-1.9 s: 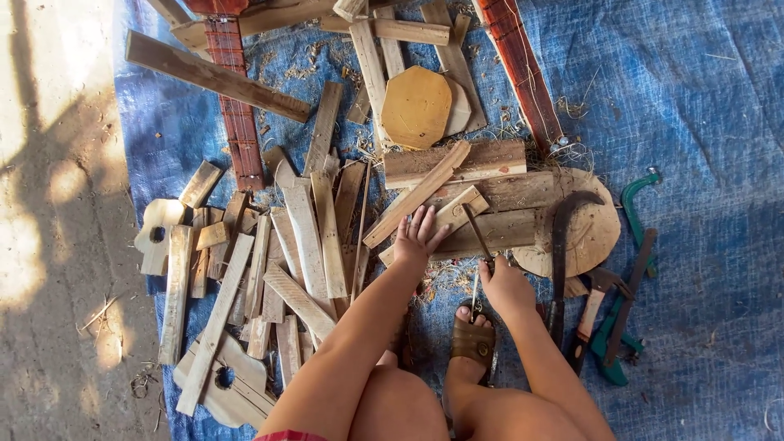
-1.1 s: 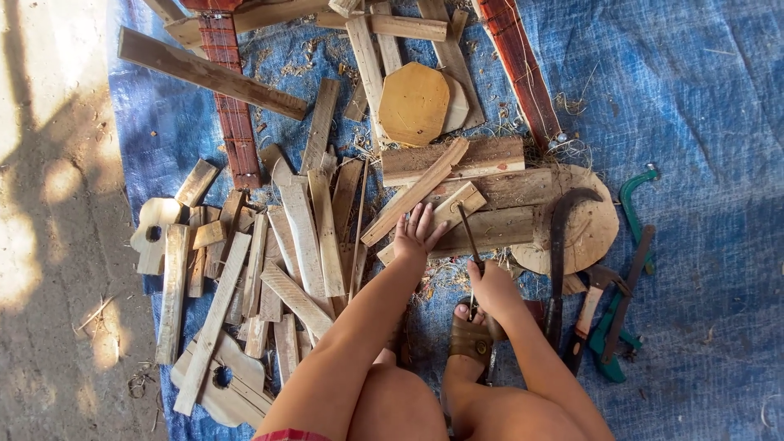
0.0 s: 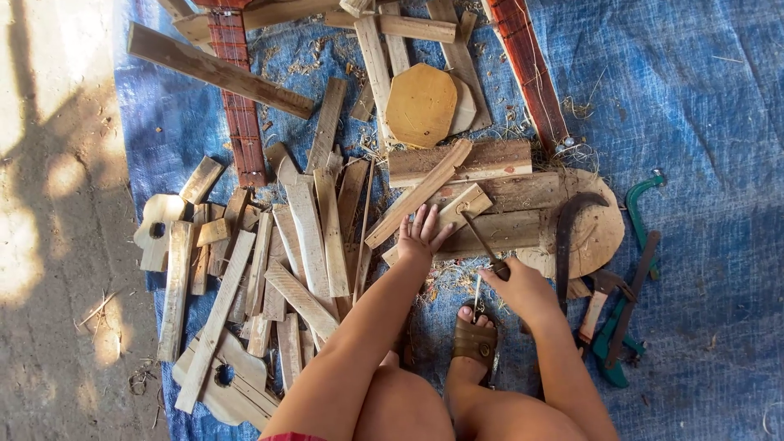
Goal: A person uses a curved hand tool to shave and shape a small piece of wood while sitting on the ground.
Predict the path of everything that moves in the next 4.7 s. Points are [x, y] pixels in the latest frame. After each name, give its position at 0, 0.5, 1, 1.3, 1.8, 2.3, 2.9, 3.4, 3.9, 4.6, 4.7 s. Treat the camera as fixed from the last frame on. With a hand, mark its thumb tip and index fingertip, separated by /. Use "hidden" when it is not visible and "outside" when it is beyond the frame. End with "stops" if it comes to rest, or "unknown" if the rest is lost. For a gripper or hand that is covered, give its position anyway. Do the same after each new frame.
gouge chisel with wooden handle: [501, 268] [512, 269] [528, 232] [532, 225] [526, 229] [523, 214] [525, 216] [519, 211] [542, 214] [539, 216] [534, 218]
left hand: [427, 255]/[450, 225] [425, 257]/[448, 227] [424, 262]/[449, 225] [420, 282]/[446, 225] [420, 289]/[443, 225] [423, 290]/[445, 224] stops
right hand: [487, 273]/[504, 275] [512, 260]/[506, 237] [611, 222]/[526, 218] [603, 252]/[533, 207] [538, 221]/[541, 222] [541, 203]/[527, 219] [545, 204]/[535, 217] [532, 205]/[522, 218] [598, 197]/[580, 210] [593, 221]/[571, 230] [586, 227]/[564, 237]

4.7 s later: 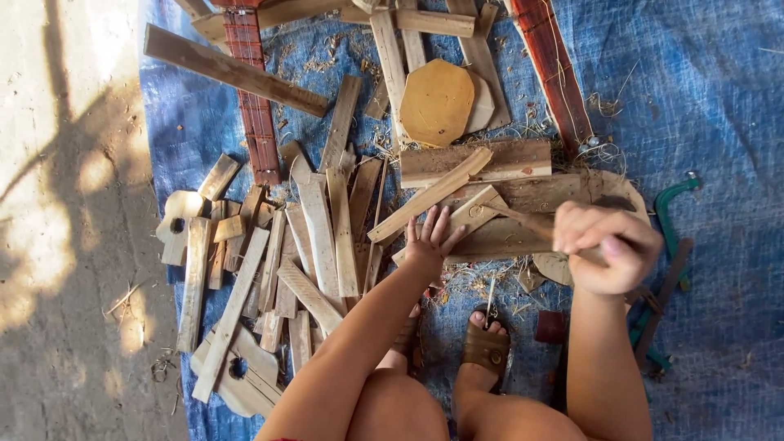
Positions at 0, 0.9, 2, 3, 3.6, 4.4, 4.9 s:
gouge chisel with wooden handle: [548, 229] [538, 228] [545, 246] [547, 262] [545, 244] [543, 250] [535, 246]
right hand: [604, 242]/[580, 250] [572, 231]/[574, 232] [588, 246]/[565, 249] [556, 282]/[573, 273] [561, 259]/[577, 249] [538, 263]/[563, 275] [532, 262]/[556, 276]

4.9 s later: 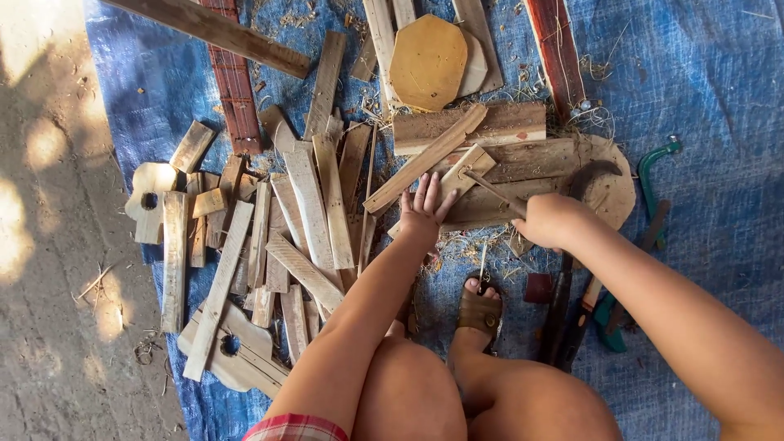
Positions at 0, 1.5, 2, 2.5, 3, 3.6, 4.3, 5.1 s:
gouge chisel with wooden handle: [521, 207] [504, 228] [521, 182] [514, 211] [514, 201] [510, 208] [512, 210] [505, 224]
right hand: [518, 223]/[541, 236] [500, 245]/[518, 249] [550, 181]/[553, 178] [509, 226]/[531, 239] [508, 222]/[535, 231] [534, 210]/[544, 195] [502, 219]/[525, 230] [484, 214]/[499, 244]

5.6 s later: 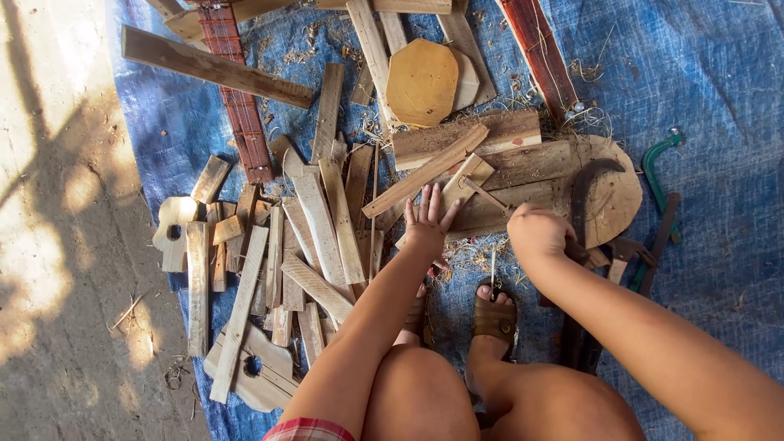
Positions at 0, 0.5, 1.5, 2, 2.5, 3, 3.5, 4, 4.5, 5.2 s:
gouge chisel with wooden handle: [512, 213] [512, 229] [506, 220] [518, 235] [526, 208] [508, 182] [515, 187] [515, 179] [510, 198] [501, 219]
right hand: [535, 220]/[547, 207] [493, 226]/[512, 252] [519, 226]/[530, 234] [520, 246]/[541, 247] [537, 220]/[547, 202] [522, 189]/[536, 189] [514, 192]/[537, 204] [521, 184]/[540, 183] [518, 200]/[534, 201] [502, 225]/[519, 233]

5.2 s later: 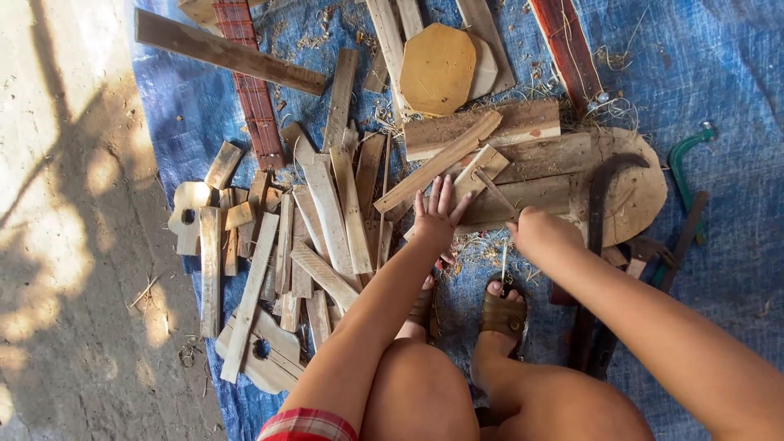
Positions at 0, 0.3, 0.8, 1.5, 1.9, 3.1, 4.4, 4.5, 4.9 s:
gouge chisel with wooden handle: [517, 217] [528, 212] [503, 241] [519, 227] [516, 226] [532, 227] [519, 224] [516, 224] [507, 240]
left hand: [447, 263]/[467, 192] [446, 264]/[467, 191] [449, 265]/[467, 192] [453, 232]/[468, 194] stops
right hand: [517, 223]/[535, 231] [529, 224]/[551, 220] [503, 209]/[482, 238] [508, 224]/[510, 238] [513, 227]/[531, 235] [537, 184]/[511, 211] [514, 227]/[536, 236] [513, 229]/[531, 237] [511, 209]/[488, 237]

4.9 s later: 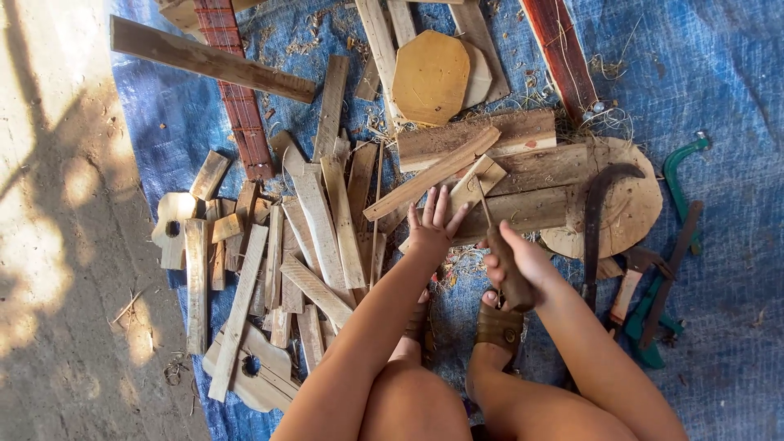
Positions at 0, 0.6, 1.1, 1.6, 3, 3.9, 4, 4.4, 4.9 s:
gouge chisel with wooden handle: [501, 251] [507, 236] [523, 246] [505, 253] [539, 237] [523, 250] [527, 256] [522, 233] [504, 248]
right hand: [505, 220]/[482, 248] [502, 237]/[519, 236] [519, 249]/[534, 256] [501, 255]/[516, 257] [516, 213]/[528, 249] [510, 233]/[523, 265] [509, 227]/[514, 265] [521, 238]/[537, 248] [498, 242]/[509, 265]

